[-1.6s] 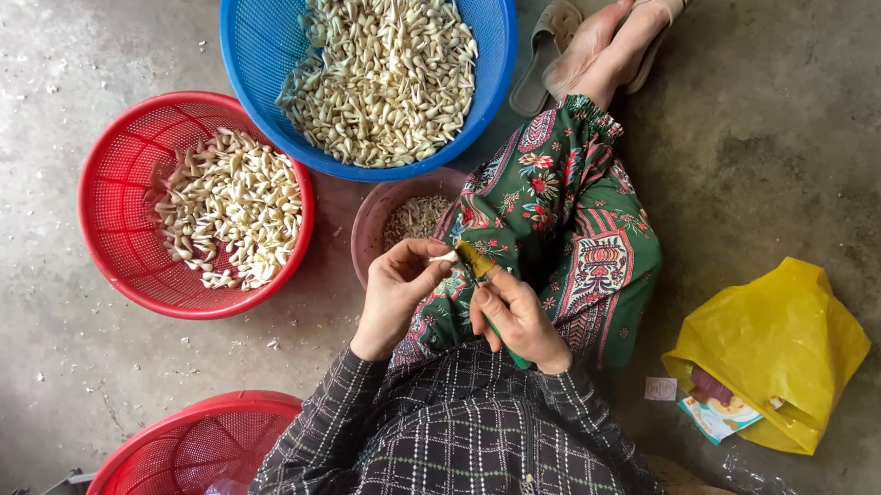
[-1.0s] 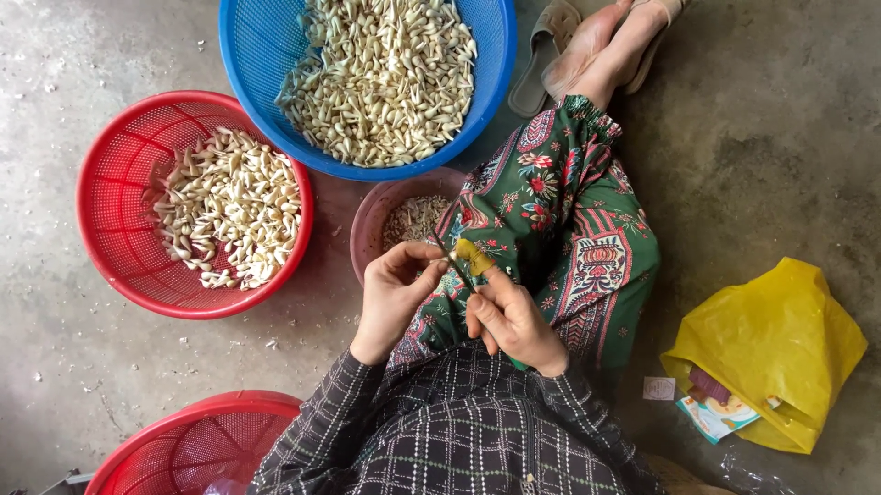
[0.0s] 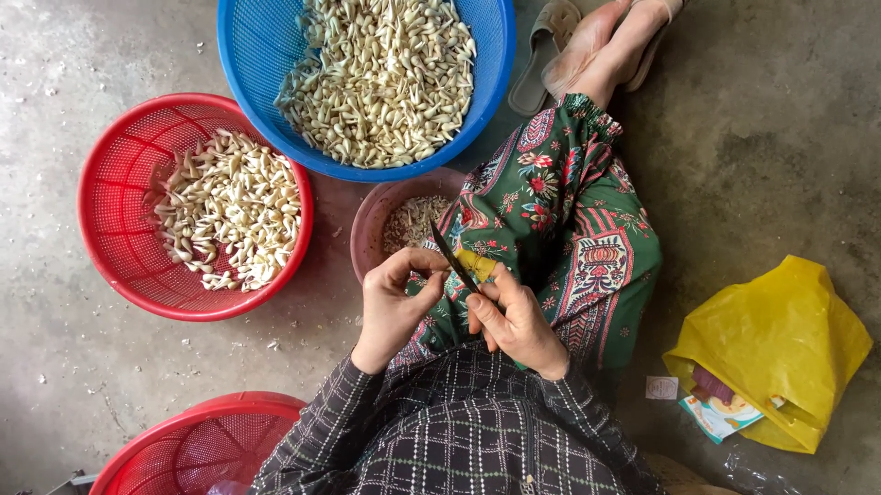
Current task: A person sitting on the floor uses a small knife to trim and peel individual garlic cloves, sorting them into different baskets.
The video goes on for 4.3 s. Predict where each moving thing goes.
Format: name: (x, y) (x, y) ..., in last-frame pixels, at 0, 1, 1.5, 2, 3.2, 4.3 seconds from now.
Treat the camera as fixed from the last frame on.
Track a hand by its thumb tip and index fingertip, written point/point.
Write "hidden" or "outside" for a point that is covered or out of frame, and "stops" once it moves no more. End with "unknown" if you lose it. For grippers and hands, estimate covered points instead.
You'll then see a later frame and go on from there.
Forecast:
small green-handled knife: (478, 293) (479, 305) (479, 308) (474, 304) (477, 312) (488, 304)
garlic clove: (446, 271) (450, 258) (452, 257) (445, 257) (432, 259) (447, 259)
left hand: (448, 275)/(447, 268) (448, 268)/(441, 261) (447, 267)/(442, 265) (442, 264)/(436, 260) (432, 268)/(430, 257) (435, 260)/(432, 250)
right hand: (474, 298)/(469, 261) (474, 297)/(470, 245) (475, 294)/(467, 244) (470, 296)/(469, 243) (469, 294)/(457, 286) (487, 280)/(468, 258)

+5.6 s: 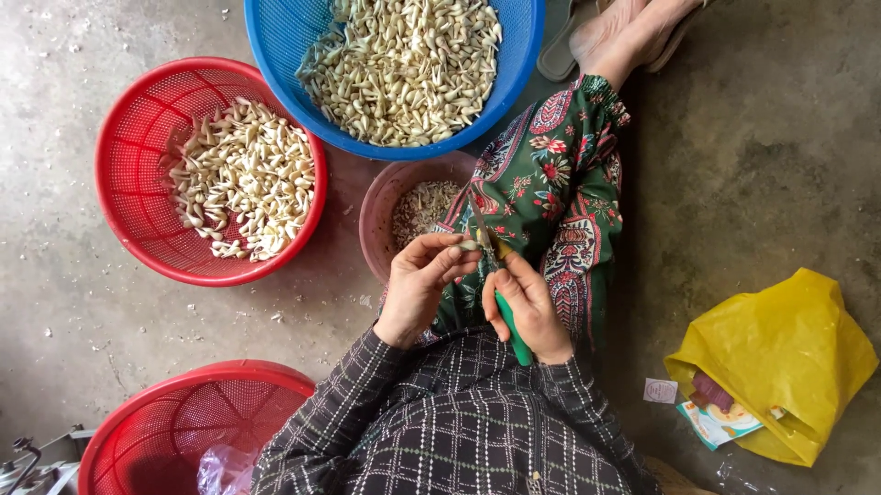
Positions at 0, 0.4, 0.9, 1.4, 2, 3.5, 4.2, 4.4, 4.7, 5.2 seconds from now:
small green-handled knife: (500, 286) (490, 295) (490, 294) (488, 289) (493, 291) (488, 281) (495, 265) (501, 264) (491, 261) (497, 283)
garlic clove: hidden hidden hidden hidden hidden hidden (386, 102) (448, 153) (480, 217) (469, 231)
left hand: (456, 248)/(458, 238) (453, 244)/(454, 231) (467, 253)/(457, 230) (469, 257)/(463, 243) (459, 257)/(457, 238) (328, 149)/(328, 139) (398, 110)/(393, 107) (441, 155)/(440, 155) (467, 222)/(468, 217) (466, 233)/(463, 220)
right hand: (504, 270)/(481, 238) (487, 285)/(473, 245) (489, 277)/(473, 242) (486, 272)/(477, 236) (494, 280)/(475, 248) (485, 264)/(474, 233) (493, 245)/(493, 221) (500, 240)/(503, 199) (488, 259)/(490, 217) (497, 272)/(489, 225)

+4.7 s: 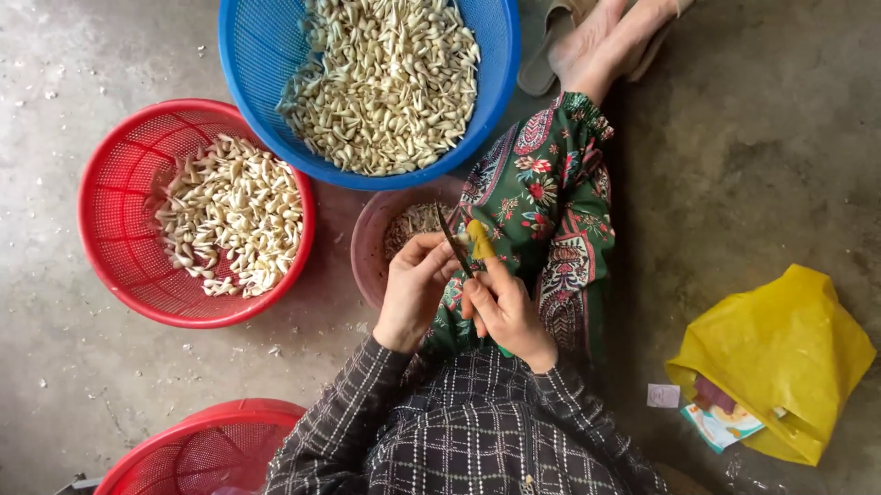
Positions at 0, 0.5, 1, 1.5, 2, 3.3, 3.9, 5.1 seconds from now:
small green-handled knife: (475, 282) (481, 304) (480, 302) (479, 297) (482, 297) (495, 305) (490, 305) (487, 312)
garlic clove: (461, 239) (452, 254) (456, 253) (462, 250) (463, 252) (463, 257) stops
left hand: (449, 245)/(450, 240) (448, 256)/(445, 243) (449, 257)/(446, 248) (450, 265)/(449, 253) (454, 269)/(451, 253) (450, 262)/(450, 254) (456, 263)/(448, 243) (460, 271)/(452, 250)
right hand: (471, 281)/(471, 238) (480, 294)/(470, 248) (477, 301)/(472, 249) (478, 299)/(475, 253) (482, 299)/(476, 254) (500, 286)/(481, 247) (493, 285)/(471, 251) (485, 293)/(466, 259)

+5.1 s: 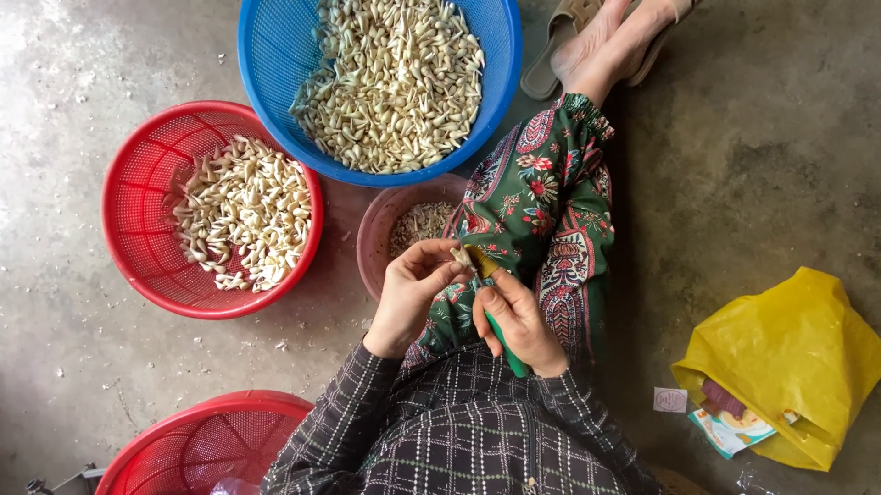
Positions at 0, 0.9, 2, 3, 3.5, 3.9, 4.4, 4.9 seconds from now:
right hand: (487, 289)/(469, 255) (491, 289)/(478, 240) (496, 287)/(475, 253) (485, 292)/(474, 253) (487, 292)/(471, 258) stops

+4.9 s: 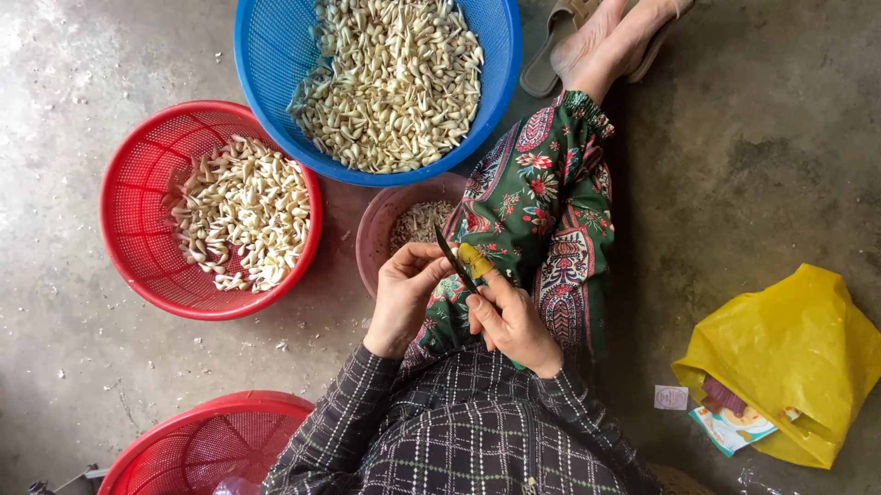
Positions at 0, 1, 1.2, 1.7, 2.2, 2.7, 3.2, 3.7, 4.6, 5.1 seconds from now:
small green-handled knife: (478, 294) (490, 303) (478, 297) (478, 298) (478, 297) (468, 290) (460, 284) (458, 262) (461, 270) (467, 287)
left hand: (450, 261)/(442, 253) (458, 264)/(450, 255) (453, 266)/(447, 258) (453, 269)/(443, 257) (444, 266)/(439, 256) (440, 270)/(433, 261) (354, 147)/(351, 153) (368, 136)/(365, 139) (441, 248)/(437, 237) (452, 260)/(444, 245)
right hand: (473, 297)/(469, 260) (487, 286)/(479, 245) (476, 297)/(468, 252) (475, 297)/(464, 258) (474, 297)/(464, 258) (463, 291)/(461, 258) (444, 267)/(438, 249) (447, 244)/(450, 227) (454, 269)/(448, 233) (463, 282)/(453, 239)

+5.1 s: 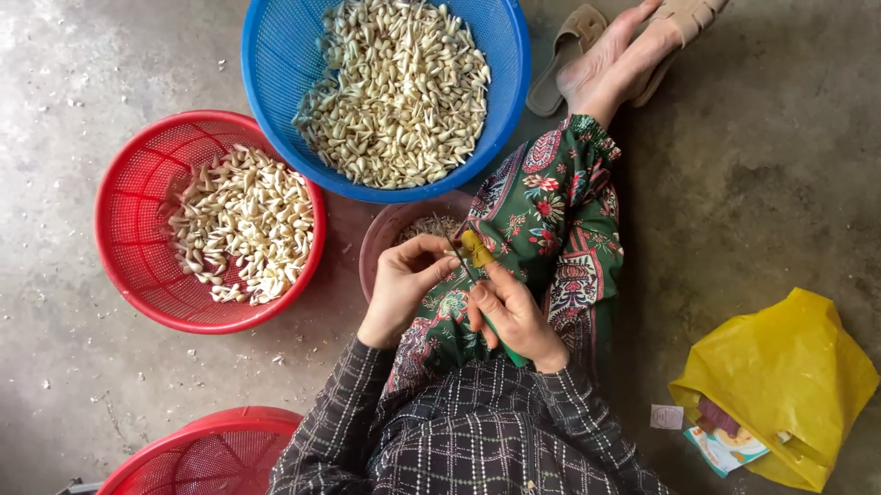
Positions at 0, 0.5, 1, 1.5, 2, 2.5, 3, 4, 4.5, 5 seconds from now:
small green-handled knife: (479, 292) (491, 285) (488, 269) (489, 263) (487, 268) (486, 276) (485, 279) (493, 294) (482, 285) (494, 291)
garlic clove: hidden hidden hidden (418, 156) (463, 235) (466, 239) stops
left hand: (465, 265)/(457, 251) (430, 232)/(428, 227) (381, 137)/(383, 139) (412, 155)/(416, 152) (455, 247)/(459, 227) (454, 249)/(456, 234) (463, 247)/(457, 239) (467, 253)/(461, 241) (462, 252)/(462, 238) (462, 255)/(457, 244)
right hand: (476, 287)/(466, 245) (490, 267)/(476, 235) (483, 246)/(483, 223) (482, 240)/(484, 204) (485, 267)/(474, 235) (479, 280)/(474, 242) (477, 282)/(477, 242) (490, 277)/(490, 226) (479, 283)/(484, 235) (495, 276)/(483, 238)

